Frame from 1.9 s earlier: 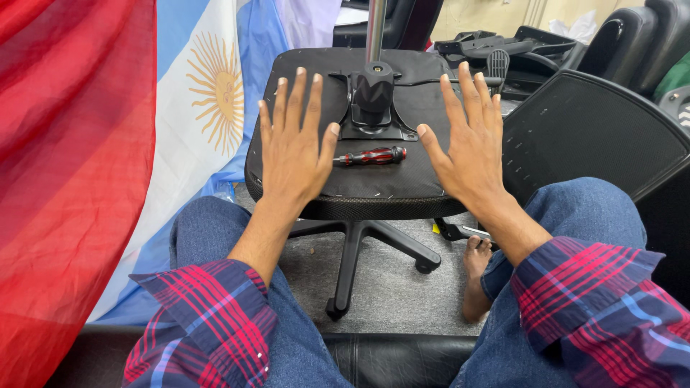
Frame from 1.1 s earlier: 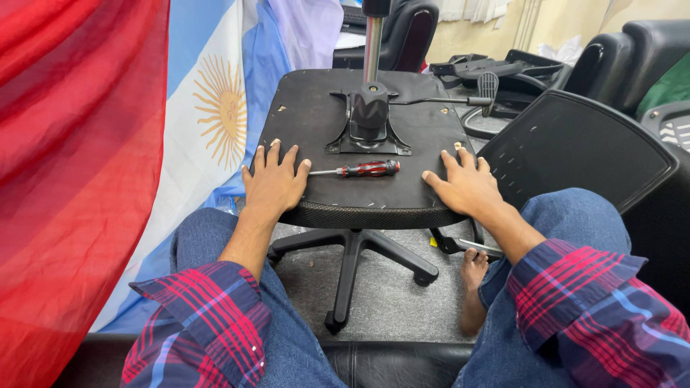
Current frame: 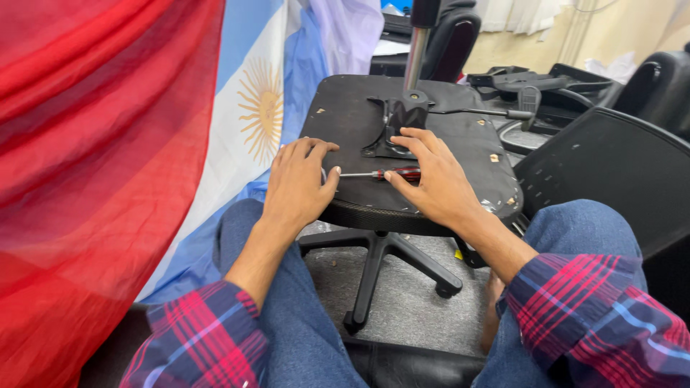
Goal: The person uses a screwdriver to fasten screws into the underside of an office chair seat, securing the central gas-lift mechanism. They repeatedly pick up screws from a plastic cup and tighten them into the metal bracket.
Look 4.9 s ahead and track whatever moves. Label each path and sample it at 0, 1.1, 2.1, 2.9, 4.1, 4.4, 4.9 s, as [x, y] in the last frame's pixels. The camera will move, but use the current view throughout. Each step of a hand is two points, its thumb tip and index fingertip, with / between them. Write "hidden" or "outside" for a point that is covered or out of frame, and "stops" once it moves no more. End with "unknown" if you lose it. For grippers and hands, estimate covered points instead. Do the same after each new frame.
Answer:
clear plastic cup of screws: hidden [167, 377] [399, 213] [428, 220] [407, 220] [368, 224] [254, 256]
small metal screw: hidden hidden hidden hidden [424, 153] [445, 131] [421, 143]
left hand: [334, 172]/[332, 149] [202, 383]/[177, 320] [434, 242]/[398, 134] [440, 247]/[432, 142] [427, 239]/[390, 136] [392, 230]/[348, 139] [277, 248]/[225, 166]
right hand: [389, 177]/[396, 141] [233, 229]/[233, 187] [412, 211]/[398, 204] [438, 224]/[443, 218] [434, 153]/[417, 137] [455, 128]/[448, 135] [429, 136]/[420, 132]

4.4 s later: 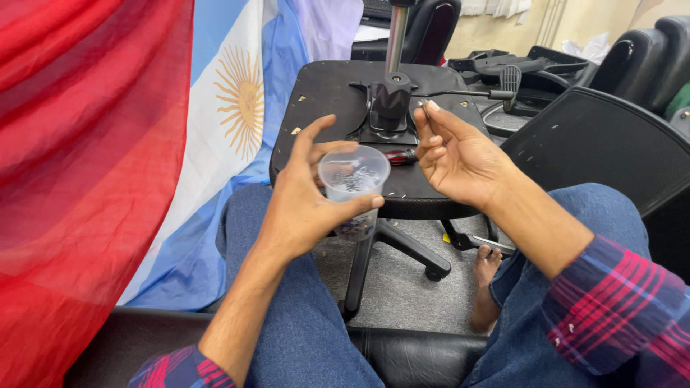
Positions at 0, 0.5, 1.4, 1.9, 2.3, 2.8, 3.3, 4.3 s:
clear plastic cup of screws: [354, 192] [241, 228] [128, 350] [118, 351] stops
small metal screw: [423, 106] [400, 120] [391, 136] [425, 130] [435, 131] [427, 144] stops
left hand: [377, 206]/[328, 118] [262, 230]/[203, 150] [157, 348]/[105, 290] [185, 263]/[162, 235] [332, 140]/[331, 120] [372, 147]/[375, 136] [369, 149]/[365, 133] [399, 168]/[405, 149]
right hand: [432, 104]/[426, 112] [407, 114]/[399, 111] [406, 125]/[402, 127] [438, 124]/[434, 118] [444, 131]/[442, 122] [434, 144]/[433, 134] [431, 145]/[430, 135] [452, 110]/[440, 113]

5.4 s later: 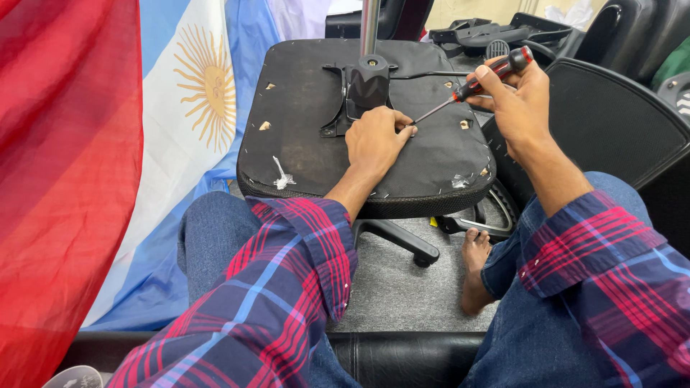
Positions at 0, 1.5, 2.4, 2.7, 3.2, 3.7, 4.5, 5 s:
red and black screwdriver: [477, 85] [430, 70] [422, 72] [424, 76] [428, 75] [425, 77] [422, 80] [423, 83]
left hand: [414, 131]/[409, 123] [411, 133]/[406, 122] [384, 108]/[332, 68] [387, 109]/[346, 81] [384, 110]/[343, 83] [385, 111]/[344, 85] [369, 133]/[341, 87] [365, 148]/[340, 106]
right hand: [483, 70]/[487, 66] [436, 64]/[420, 37] [425, 54]/[422, 43] [421, 55]/[426, 40] [429, 71]/[429, 44] [424, 65]/[430, 42] [424, 57]/[432, 37] [426, 64]/[437, 41]

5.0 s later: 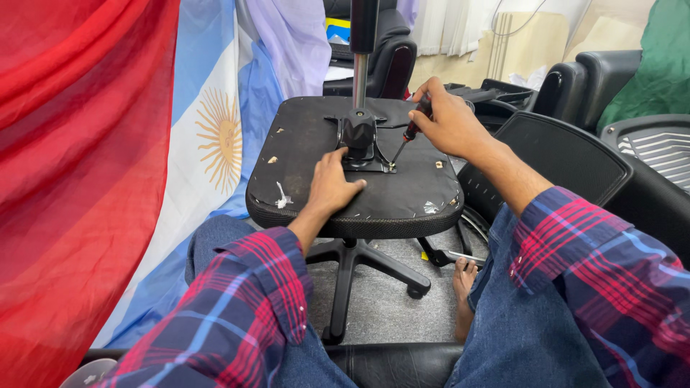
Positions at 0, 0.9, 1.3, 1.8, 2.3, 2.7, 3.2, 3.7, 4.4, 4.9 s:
red and black screwdriver: [412, 129] [475, 191] [469, 183] [472, 190] [481, 202] [481, 138] [464, 135] [460, 128] [434, 146] [420, 137]
small metal screw: [391, 165] [404, 182] [404, 182] [404, 182] [404, 182] [404, 182] [404, 182] [404, 182] [404, 182] [403, 196]
black office chair seat with gas-lift mechanism: [356, 165] [362, 169] [360, 167] [362, 176] [364, 187] [358, 191] stops
left hand: [363, 184]/[341, 147] [284, 167]/[285, 177] [285, 165]/[287, 173] [281, 174]/[284, 182] [274, 182]/[275, 199] [293, 176]/[281, 137] [373, 182]/[337, 123] [379, 197]/[367, 148] [374, 175]/[348, 141] [371, 173]/[346, 136]
right hand: [412, 114]/[421, 97] [454, 166]/[458, 173] [441, 164]/[451, 173] [442, 171]/[456, 180] [454, 184]/[465, 195] [490, 111]/[485, 128] [487, 103]/[477, 115] [481, 90]/[469, 105] [441, 118]/[439, 125] [421, 122]/[420, 104]

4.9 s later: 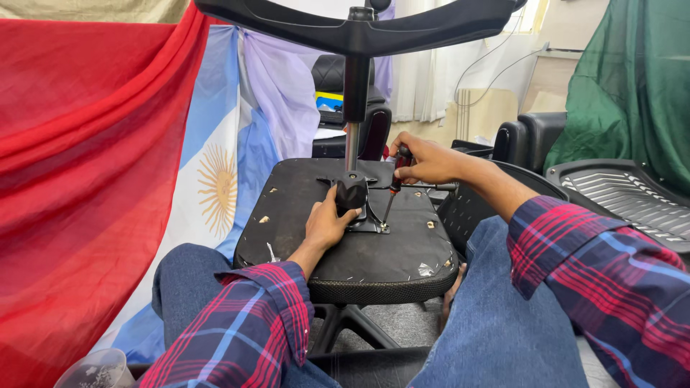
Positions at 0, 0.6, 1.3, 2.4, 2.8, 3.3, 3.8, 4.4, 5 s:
right hand: [397, 170]/[395, 156] [397, 166]/[401, 155] [386, 164]/[387, 155] [383, 166]/[389, 156] [380, 164]/[385, 158] [385, 163]/[386, 155] [387, 165]/[387, 157] [392, 176]/[387, 156] [390, 176]/[392, 161]

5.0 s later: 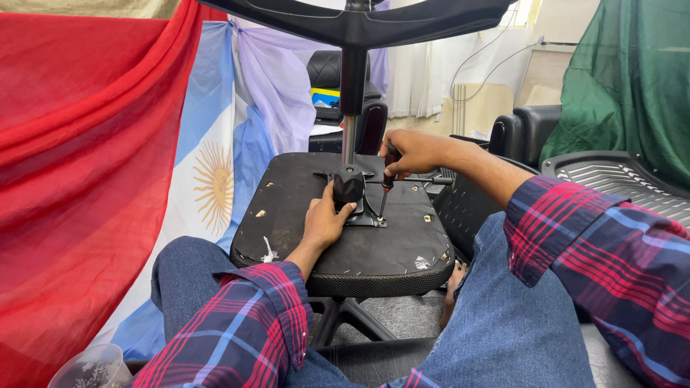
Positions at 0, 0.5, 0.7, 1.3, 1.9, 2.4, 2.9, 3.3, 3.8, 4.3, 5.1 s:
left hand: [353, 207]/[332, 181] [353, 207]/[332, 180] [352, 206]/[333, 179] [352, 205]/[332, 178] [353, 204]/[331, 179] [352, 205]/[331, 179] [352, 206]/[330, 180] [352, 205]/[331, 179] [357, 203]/[330, 183] [367, 198]/[331, 171] [366, 187]/[348, 163]
right hand: [388, 172]/[389, 157] [384, 168]/[384, 157] [382, 163]/[388, 151] [387, 172]/[387, 158] [378, 159]/[385, 153] [385, 151]/[395, 151] [394, 166]/[398, 150] [382, 161]/[399, 151] [378, 157]/[382, 152] [386, 162]/[385, 149] [375, 158]/[376, 150]

